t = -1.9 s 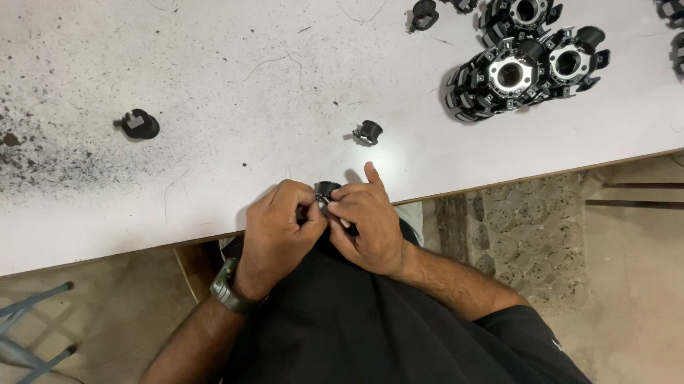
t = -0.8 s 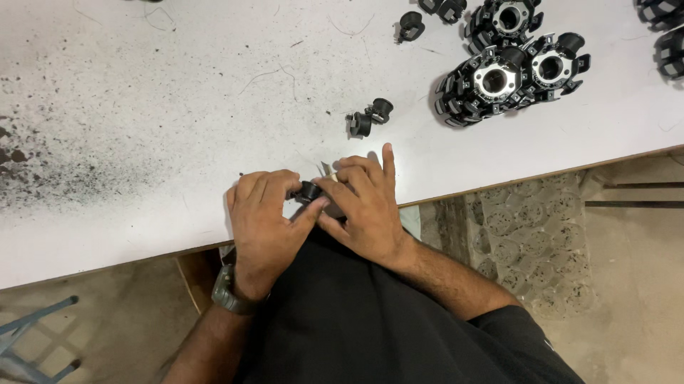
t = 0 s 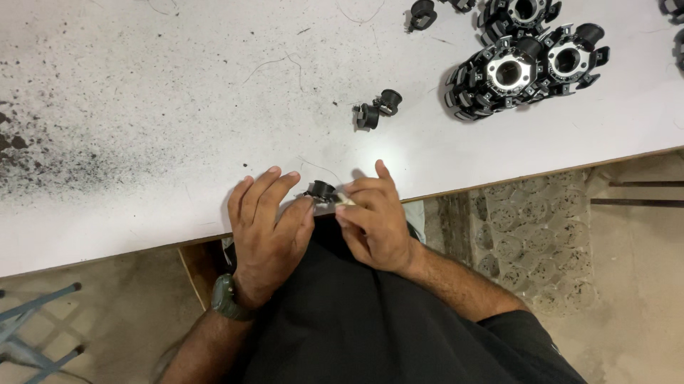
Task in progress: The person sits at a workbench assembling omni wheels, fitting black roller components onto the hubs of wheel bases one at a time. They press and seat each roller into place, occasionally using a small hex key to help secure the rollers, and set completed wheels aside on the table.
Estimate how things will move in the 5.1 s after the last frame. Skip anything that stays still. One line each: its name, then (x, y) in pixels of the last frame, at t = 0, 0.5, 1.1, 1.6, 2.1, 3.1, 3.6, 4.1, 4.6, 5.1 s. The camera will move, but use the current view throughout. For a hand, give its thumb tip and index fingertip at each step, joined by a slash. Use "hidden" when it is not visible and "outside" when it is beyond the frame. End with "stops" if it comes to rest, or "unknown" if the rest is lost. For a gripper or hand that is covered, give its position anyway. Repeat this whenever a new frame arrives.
small metal tool with cream handle: (343, 198) (331, 206) (326, 207) (324, 206) (355, 178) (332, 172) (333, 173) (329, 177) stops
black roller component: (321, 192) (318, 192) (316, 193) (316, 194) (335, 170) (320, 194) (315, 193) stops
left hand: (309, 206)/(305, 203) (308, 209)/(306, 210) (308, 207)/(306, 205) (310, 209)/(309, 205) (305, 204)/(298, 181) (309, 193)/(305, 187) (296, 201)/(290, 182) (293, 201)/(291, 197) (292, 197)/(288, 190) (295, 197)/(291, 203)
right hand: (334, 213)/(335, 205) (334, 216)/(327, 209) (332, 217)/(328, 210) (328, 216)/(321, 213) (352, 188)/(336, 187) (322, 210)/(326, 185) (317, 210)/(327, 185) (311, 209)/(326, 189) stops

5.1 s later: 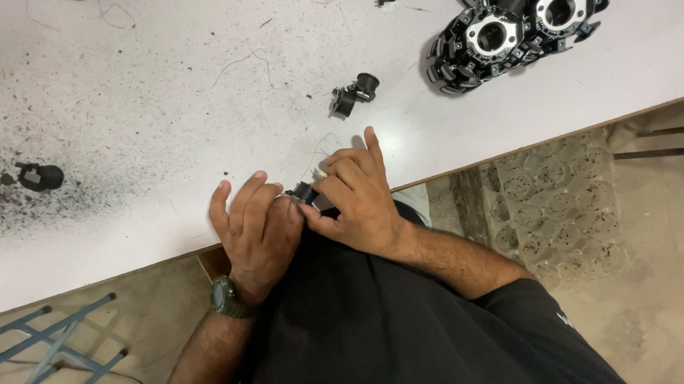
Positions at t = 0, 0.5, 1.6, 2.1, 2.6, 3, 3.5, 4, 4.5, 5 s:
small metal tool with cream handle: (320, 173) (316, 174) (337, 207) (331, 204) (332, 202) (334, 201) (337, 172) (340, 143) (334, 150) (347, 157)
black roller component: (303, 193) (303, 197) (321, 191) (322, 186) (322, 186) (323, 184) (347, 120) (407, 57) stops
black roller component: (40, 177) (40, 177) (40, 177) (40, 177) (40, 177) (40, 177) (40, 177) (72, 164) (314, 176) (318, 179)
left hand: (288, 197)/(285, 203) (287, 197)/(286, 191) (310, 195)/(310, 195) (311, 194)/(311, 193) (312, 195)/(313, 194) (309, 195)/(313, 193) (318, 185)/(319, 179) (95, 154)/(72, 161) (321, 187)/(290, 158) (305, 193)/(302, 188)
right hand: (307, 208)/(316, 185) (309, 209)/(317, 192) (335, 213)/(337, 201) (333, 212)/(337, 210) (337, 210)/(339, 204) (336, 210)/(339, 204) (357, 143)/(355, 136) (351, 156)/(344, 150) (324, 192)/(328, 165) (334, 194)/(337, 169)

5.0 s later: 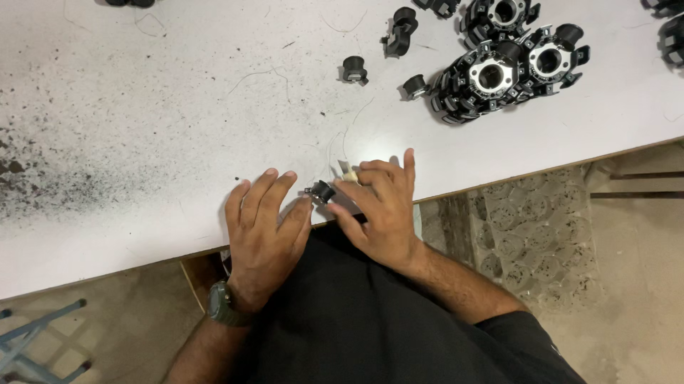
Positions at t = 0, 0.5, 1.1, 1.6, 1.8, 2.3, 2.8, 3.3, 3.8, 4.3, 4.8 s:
small metal tool with cream handle: (348, 174) (332, 208) (330, 210) (327, 210) (326, 209) (338, 174) (331, 178) (329, 216) (329, 209) (364, 159) (328, 177)
black roller component: (322, 192) (322, 194) (321, 194) (319, 195) (318, 193) (322, 194) (318, 199) (323, 199) (327, 199) (395, 70) (395, 70)
black roller component: hidden hidden hidden hidden hidden (127, 142) (127, 142) (127, 142) (127, 142) (136, 143) (307, 199)
left hand: (306, 205)/(304, 200) (313, 210)/(310, 208) (311, 207)/(308, 205) (311, 212)/(310, 204) (307, 212)/(306, 202) (308, 202)/(307, 195) (304, 203)/(301, 196) (310, 204)/(303, 205) (317, 209)/(311, 208) (162, 150)/(123, 127) (322, 202)/(300, 169)
right hand: (333, 209)/(339, 185) (333, 219)/(334, 212) (332, 219)/(332, 214) (334, 216)/(328, 214) (334, 219)/(323, 215) (323, 209)/(329, 185) (322, 215)/(323, 187) (329, 223)/(330, 212) (332, 218)/(331, 214) (363, 172)/(356, 169) (318, 216)/(321, 186)

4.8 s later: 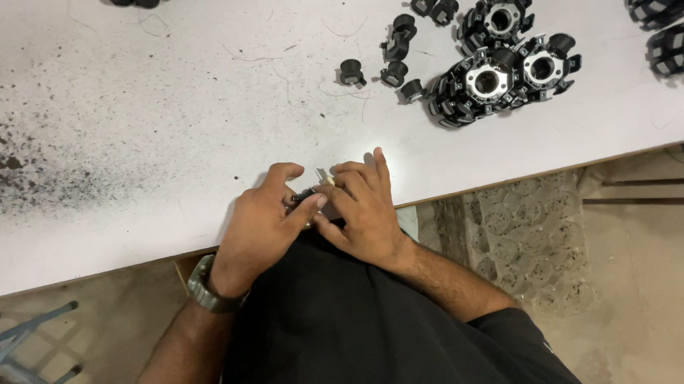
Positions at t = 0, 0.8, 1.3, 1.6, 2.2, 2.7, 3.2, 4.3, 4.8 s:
small metal tool with cream handle: (326, 178) (332, 219) (323, 209) (321, 210) (322, 215) (335, 206) (328, 176) (319, 178) (333, 189)
left hand: (320, 203)/(298, 170) (296, 207)/(298, 197) (299, 210)/(298, 203) (309, 207)/(308, 205) (302, 209)/(301, 205) (302, 211)/(293, 195) (295, 204)/(290, 197) (293, 209)/(291, 207) (300, 207)/(293, 207)
right hand: (316, 217)/(319, 187) (326, 223)/(330, 210) (326, 217)/(327, 211) (323, 218)/(325, 214) (323, 222)/(325, 221) (330, 217)/(327, 215) (314, 212)/(316, 188) (309, 215)/(316, 190) (330, 208)/(323, 198)

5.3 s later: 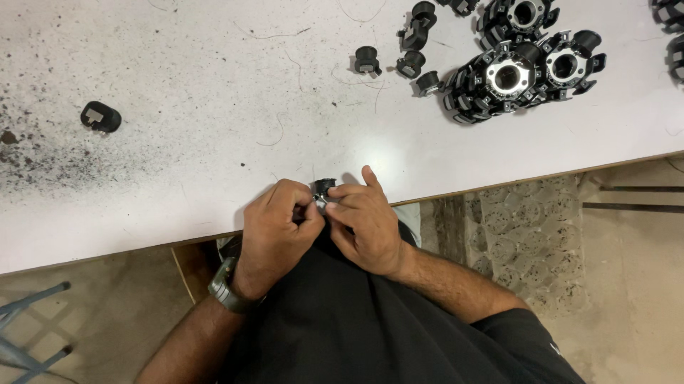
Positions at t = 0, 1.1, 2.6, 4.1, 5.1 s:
small metal tool with cream handle: (326, 206) (336, 166) (327, 207) (332, 170) (336, 218)
black roller component: (324, 190) (387, 99) stops
black roller component: (100, 117) (331, 188) (324, 190) (321, 192) (327, 195)
left hand: (312, 201)/(305, 203) (310, 202)/(313, 188) (306, 202)/(305, 201) (296, 201)/(295, 193) (312, 205)/(306, 206)
right hand: (333, 214)/(330, 210) (319, 206)/(325, 177) (329, 217)/(332, 214) (317, 209)/(324, 182) (333, 222)/(334, 211)

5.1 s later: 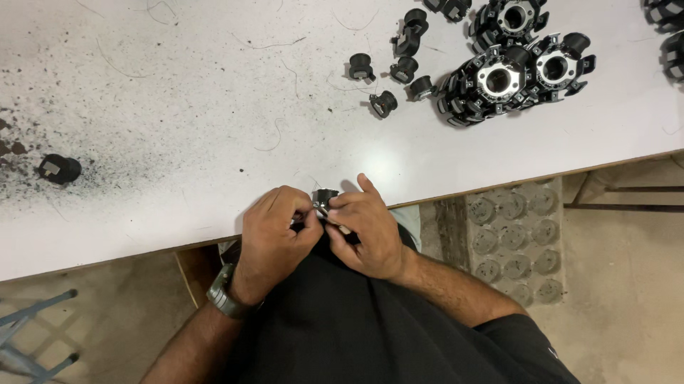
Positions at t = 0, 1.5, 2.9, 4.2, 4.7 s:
small metal tool with cream handle: (336, 222) (326, 165) (317, 202) (322, 204) (319, 175)
black roller component: (325, 199) (382, 110) stops
black roller component: (60, 169) (304, 189) (307, 191) (311, 193) (303, 199)
left hand: (312, 209)/(305, 210) (304, 201)/(303, 176) (300, 208)/(297, 204) (304, 210)/(304, 205) (288, 203)/(286, 193)
right hand: (332, 226)/(332, 215) (316, 212)/(316, 178) (326, 214)/(323, 205) (329, 213)/(324, 212) (311, 214)/(310, 186)

